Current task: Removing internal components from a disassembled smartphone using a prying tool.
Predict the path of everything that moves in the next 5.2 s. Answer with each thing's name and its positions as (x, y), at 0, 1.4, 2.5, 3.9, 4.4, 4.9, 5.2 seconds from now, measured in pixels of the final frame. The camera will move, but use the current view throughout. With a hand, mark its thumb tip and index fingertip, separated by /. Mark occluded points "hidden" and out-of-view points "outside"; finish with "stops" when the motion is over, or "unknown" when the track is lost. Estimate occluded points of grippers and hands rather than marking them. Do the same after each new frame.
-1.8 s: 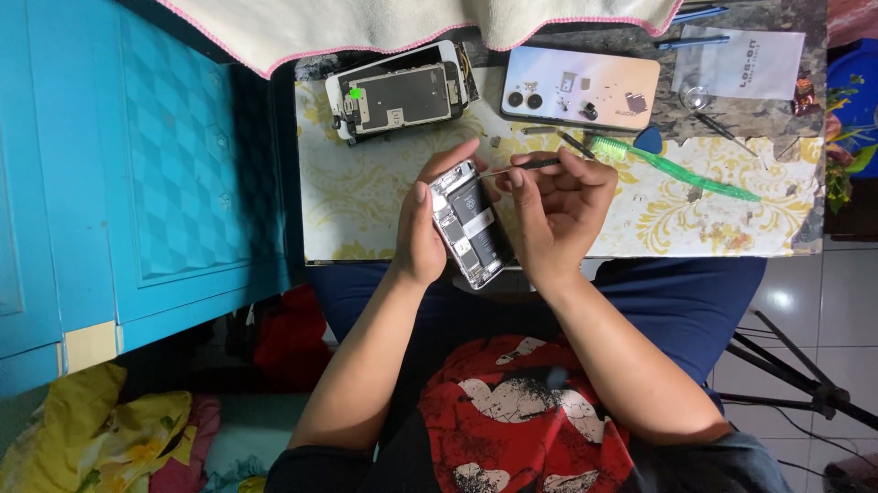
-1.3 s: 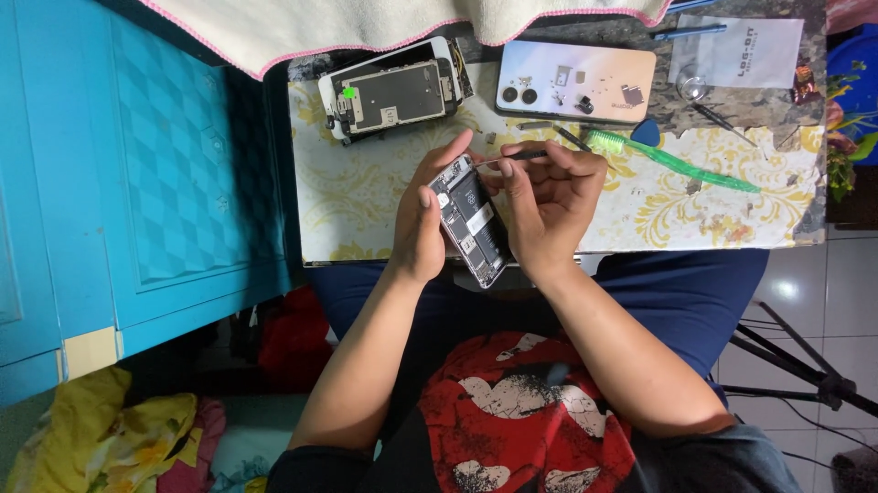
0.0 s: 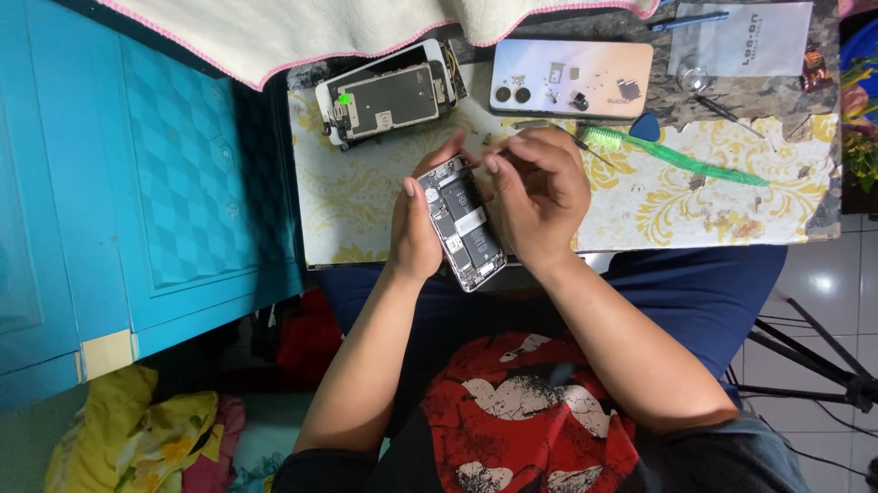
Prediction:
small black screwdriver: (499, 153) (509, 140) (497, 161) (499, 150) (498, 146) (512, 142) (578, 137)
right hand: (505, 158)/(524, 135) (503, 150)/(529, 116) (506, 166)/(512, 134) (498, 156)/(515, 126) (502, 153)/(523, 121) (515, 150)/(536, 121) (582, 164)/(563, 162)

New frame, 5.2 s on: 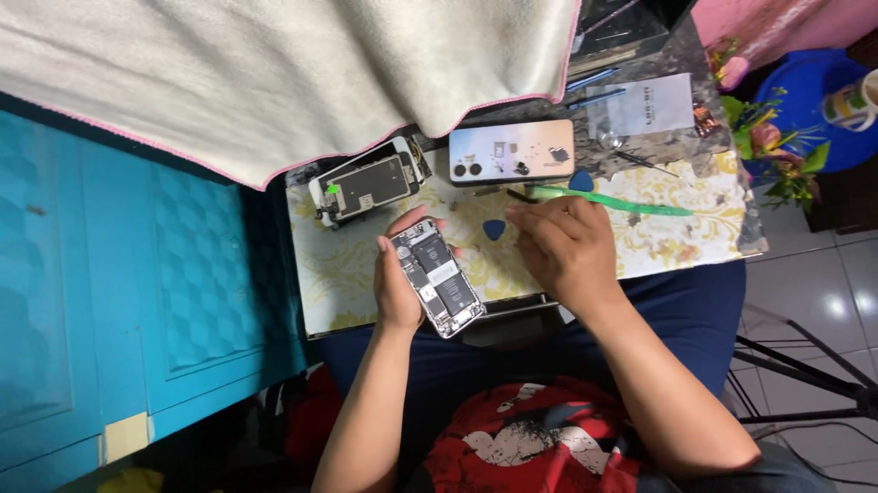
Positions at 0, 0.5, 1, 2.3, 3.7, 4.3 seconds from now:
small black screwdriver: (524, 199) (530, 218) stops
blue plastic pry tool: (591, 79) (591, 79) (591, 79) hidden (427, 250) (426, 247)
left hand: (375, 239)/(421, 211) (379, 241)/(425, 214) (373, 239)/(418, 211) (377, 244)/(416, 215) (430, 254)/(412, 220) (428, 250)/(417, 218)
right hand: (527, 219)/(510, 220) (561, 351)/(498, 351) outside (603, 94)/(604, 104) (450, 256)/(450, 255) (450, 258)/(442, 260)

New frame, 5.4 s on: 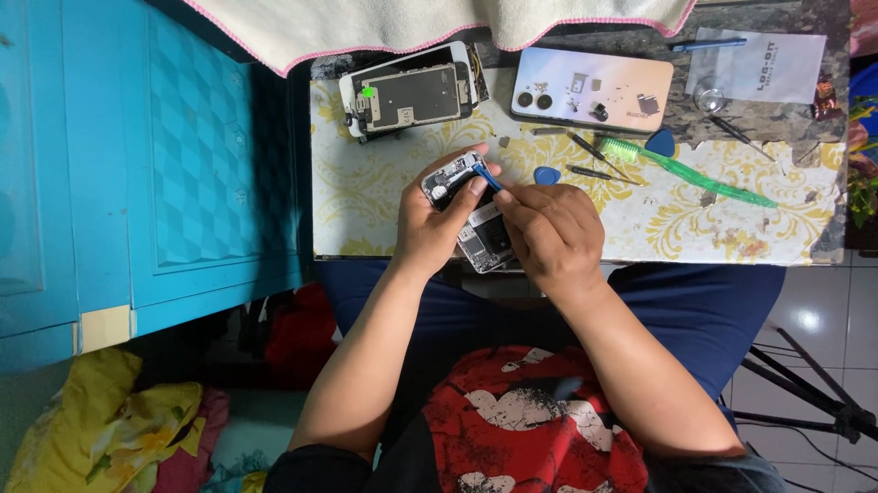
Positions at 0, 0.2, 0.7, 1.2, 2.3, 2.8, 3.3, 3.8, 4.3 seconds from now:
blue plastic pry tool: (488, 178) (489, 179) (492, 179) (495, 174) (498, 169) (498, 159) hidden hidden hidden
left hand: (487, 185)/(486, 150) (488, 184)/(488, 149) (490, 182)/(490, 147) (491, 180)/(488, 147) (493, 158)/(492, 144) (494, 146)/(489, 152) (491, 145)/(487, 154) (493, 141)/(489, 151) (508, 150)/(497, 162)
right hand: (503, 195)/(497, 197) (503, 196)/(497, 198) (504, 195)/(502, 200) (510, 192)/(506, 196) (509, 189)/(503, 185) (509, 190)/(487, 165) (513, 186)/(488, 151) (511, 188)/(485, 147) (520, 194)/(498, 149)

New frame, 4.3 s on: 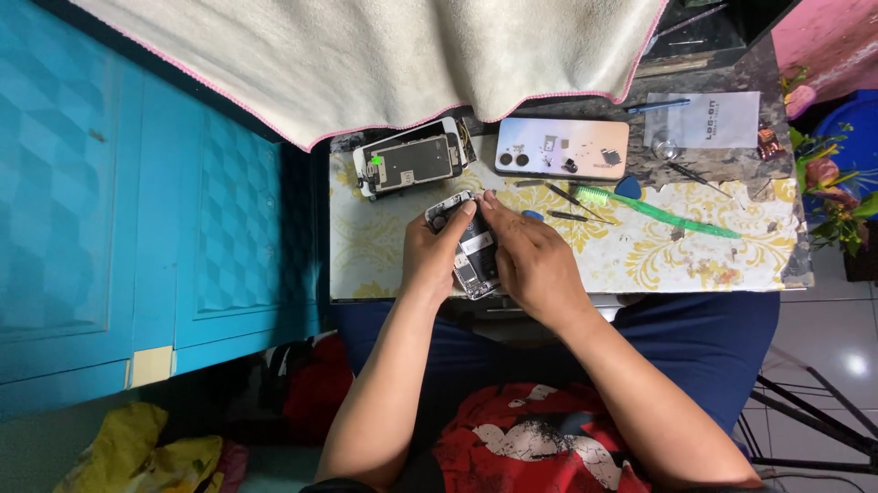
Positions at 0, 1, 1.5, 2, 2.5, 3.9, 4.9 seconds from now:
left hand: (487, 200)/(481, 211) (483, 212)/(480, 195) (478, 213)/(480, 200) (474, 209)/(474, 190) (473, 211)/(473, 192) (483, 205)/(483, 203) (477, 196)/(481, 203)
right hand: (502, 236)/(478, 200) (508, 210)/(513, 209) (505, 207)/(514, 223) (501, 221)/(494, 215) (492, 228)/(493, 220) (503, 216)/(497, 211) (503, 220)/(497, 213)

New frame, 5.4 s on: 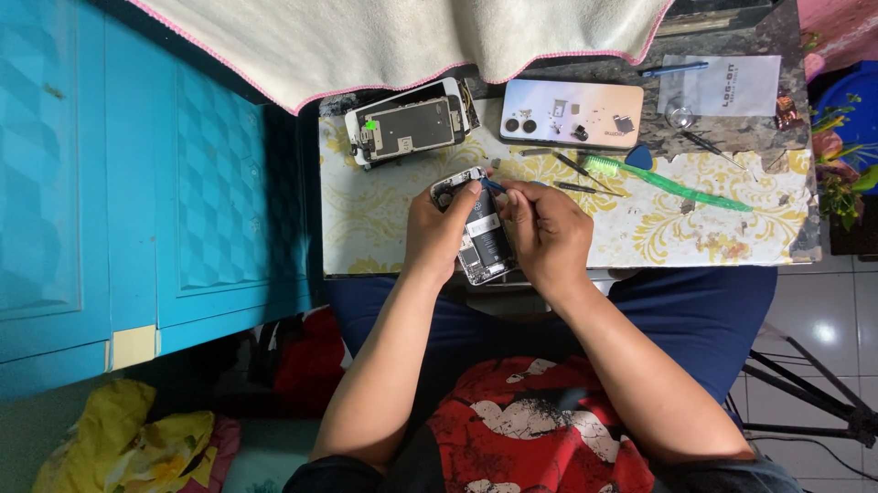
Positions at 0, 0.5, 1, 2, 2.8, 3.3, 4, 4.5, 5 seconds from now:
blue plastic pry tool: (494, 186) (496, 186) (498, 190) (483, 191) (483, 190) (485, 189) (506, 183) (513, 200) (513, 186)
left hand: (490, 173)/(492, 178) (499, 181)/(494, 182) (491, 183)/(490, 172) (471, 186)/(475, 160) (477, 187)/(480, 165) (468, 188)/(466, 157) (447, 189)/(455, 148) (482, 201)/(476, 169) (489, 205)/(497, 168)
right hand: (515, 188)/(508, 185) (514, 191)/(508, 184) (521, 191)/(510, 184) (502, 205)/(499, 199) (496, 208)/(494, 205) (507, 205)/(505, 199) (535, 180)/(523, 183) (523, 198)/(524, 191) (516, 177)/(526, 178)

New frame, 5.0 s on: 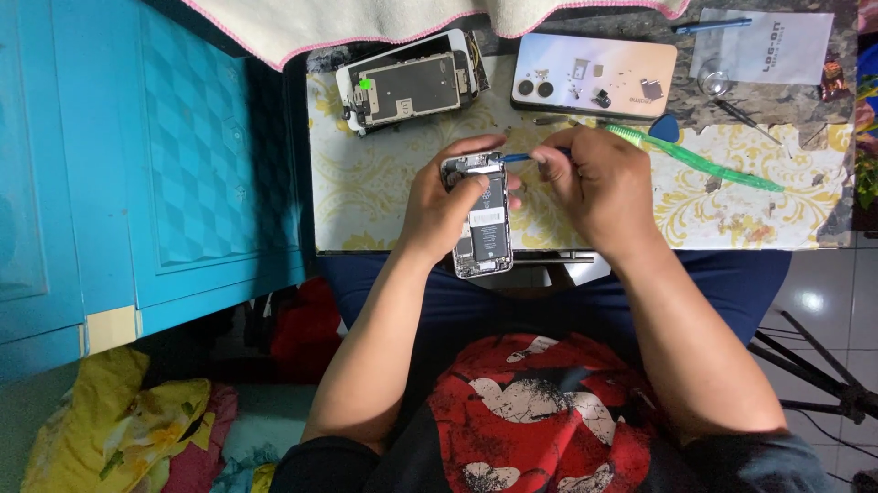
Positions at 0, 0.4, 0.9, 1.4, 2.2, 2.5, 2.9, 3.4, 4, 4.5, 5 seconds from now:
opened smartphone body with exposed battery: (477, 215) (472, 215) (466, 216) (467, 217) (473, 213) (483, 211) (474, 209) (469, 213) (513, 254) (486, 234) (476, 236)
blue plastic pry tool: (523, 156) (525, 161) (521, 161) (524, 159) (628, 110) (643, 151) (699, 123) (710, 131) stops
blue plastic pry tool: (713, 25) (713, 25) (713, 25) (713, 25) (713, 25) (713, 25) (713, 25) (654, 103) (574, 211) (519, 208) (503, 211)
left hand: (500, 181)/(509, 138) (478, 183)/(502, 136) (477, 174)/(505, 137) (488, 176)/(509, 159) (505, 165)/(509, 155) (515, 163)/(519, 158) (485, 162)/(496, 141) (464, 162)/(491, 144) (531, 231)/(530, 168) (507, 219)/(505, 172) (493, 222)/(497, 176)
right hand: (531, 149)/(540, 149) (535, 143)/(545, 152) (530, 157)/(536, 144) (531, 144)/(544, 149) (646, 117)/(642, 107) (676, 170)/(669, 166) (735, 172)/(719, 151) (727, 35)/(724, 11) (594, 216)/(575, 221) (553, 219)/(541, 216) (518, 227)/(519, 222)

